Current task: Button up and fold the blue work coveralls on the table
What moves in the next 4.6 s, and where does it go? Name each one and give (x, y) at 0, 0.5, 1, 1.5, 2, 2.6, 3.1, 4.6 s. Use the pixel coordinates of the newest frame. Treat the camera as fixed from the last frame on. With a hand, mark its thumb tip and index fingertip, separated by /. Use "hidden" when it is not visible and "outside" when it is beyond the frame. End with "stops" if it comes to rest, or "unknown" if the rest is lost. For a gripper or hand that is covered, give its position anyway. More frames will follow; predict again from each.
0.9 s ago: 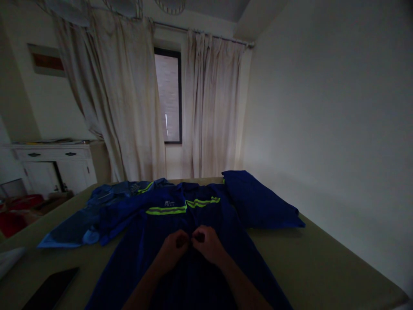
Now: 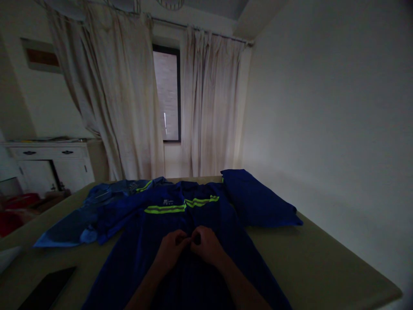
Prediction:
left hand: (190, 238)/(189, 242) (187, 245)/(188, 245) (188, 236)/(187, 239) (190, 235)/(189, 236) (188, 245)/(190, 237) (185, 238)/(191, 228) (179, 231)/(187, 228) (188, 262)/(193, 260)
right hand: (193, 244)/(191, 240) (192, 248)/(191, 244) (190, 243)/(189, 241) (191, 236)/(191, 236) (193, 239)/(190, 240) (196, 239)/(191, 235) (186, 274)/(185, 268) (203, 263)/(194, 244)

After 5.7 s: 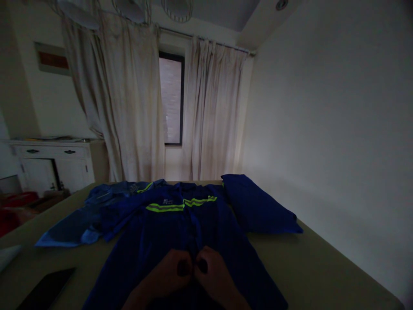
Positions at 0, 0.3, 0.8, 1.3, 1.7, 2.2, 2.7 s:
left hand: (188, 277)/(191, 274) (189, 277)/(192, 275) (190, 271)/(191, 270) (191, 267)/(191, 266) (192, 266)/(191, 267) (191, 269)/(192, 270) (191, 270)/(190, 272)

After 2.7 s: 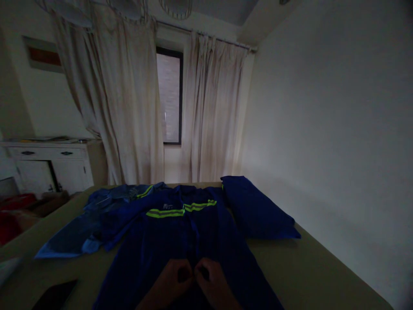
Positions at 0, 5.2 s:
left hand: (192, 278)/(191, 279) (189, 288)/(195, 290)

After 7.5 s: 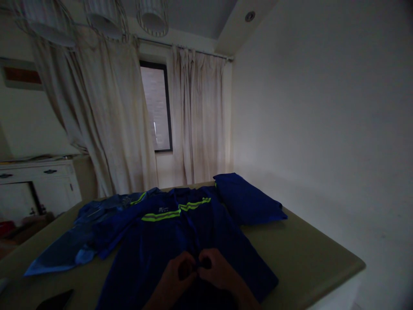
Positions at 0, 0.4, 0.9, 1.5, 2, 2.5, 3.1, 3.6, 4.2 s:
left hand: (197, 271)/(197, 265) (198, 271)/(200, 262) (189, 270)/(192, 267) (189, 269)/(190, 267) (189, 267)/(191, 266) (191, 276)/(193, 271) (187, 274)/(191, 275) (190, 272)/(193, 277) (190, 270)/(189, 275)
right hand: (202, 271)/(199, 258) (199, 270)/(198, 263) (198, 280)/(197, 271) (196, 277)/(195, 267) (199, 271)/(196, 268) (201, 267)/(200, 261) (198, 273)/(196, 267) (198, 273)/(195, 268) (200, 268)/(195, 267)

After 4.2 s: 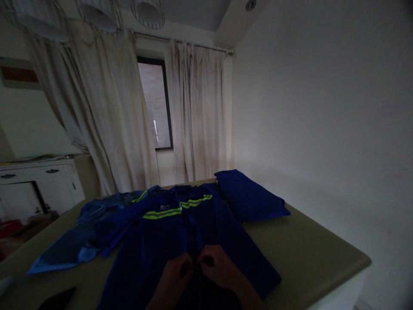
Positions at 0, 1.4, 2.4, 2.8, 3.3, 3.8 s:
dark blue work jacket with neon stripes: (188, 239) (188, 239) (188, 239) (187, 249) (184, 248) (183, 243)
left hand: (193, 267)/(191, 273) (191, 267)/(195, 266) (192, 274)/(199, 272) (187, 251)/(193, 250) (177, 218)/(179, 220) (179, 213)/(182, 214)
right hand: (203, 265)/(197, 264) (199, 261)/(196, 260) (202, 260)/(196, 247) unknown

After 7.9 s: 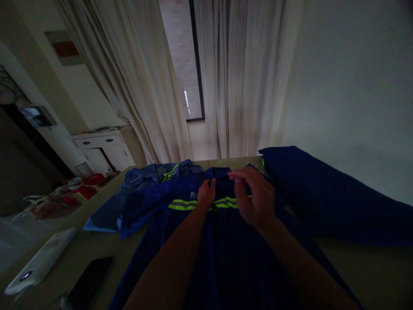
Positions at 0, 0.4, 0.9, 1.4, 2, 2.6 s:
dark blue work jacket with neon stripes: (212, 248) (214, 240) (214, 235) (216, 231) (217, 225) (218, 224)
left hand: (214, 181)/(213, 182) (211, 179)/(210, 178) (213, 179)/(213, 175) (219, 179)/(219, 176) (218, 180)/(222, 179) (222, 183)/(221, 180)
right hand: (230, 184)/(225, 176) (225, 202)/(225, 189) (224, 202)/(224, 192) (224, 202)/(224, 192) (250, 182)/(256, 177) (273, 191)/(275, 192)

